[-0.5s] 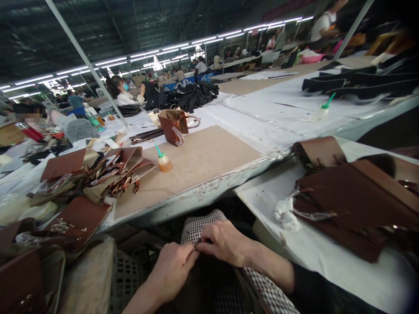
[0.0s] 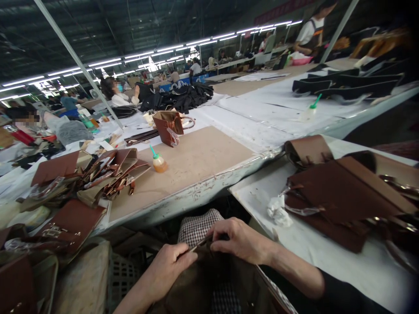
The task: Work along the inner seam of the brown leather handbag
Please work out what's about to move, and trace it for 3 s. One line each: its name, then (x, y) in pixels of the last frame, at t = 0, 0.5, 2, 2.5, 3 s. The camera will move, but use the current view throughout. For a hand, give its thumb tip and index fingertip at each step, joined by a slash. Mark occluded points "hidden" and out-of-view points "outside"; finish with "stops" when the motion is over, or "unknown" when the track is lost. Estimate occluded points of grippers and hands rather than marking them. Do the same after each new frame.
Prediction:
brown leather handbag with dark lining: (211, 281) (210, 281) (219, 276) (213, 270) (220, 273)
left hand: (196, 251)/(187, 267) (196, 261)/(193, 263) (199, 247)/(192, 262) (198, 262)/(195, 250) (210, 244)/(199, 252)
right hand: (214, 246)/(217, 251) (213, 244)/(217, 249) (217, 237)/(222, 236) (212, 238)/(209, 241) (214, 243)/(211, 242)

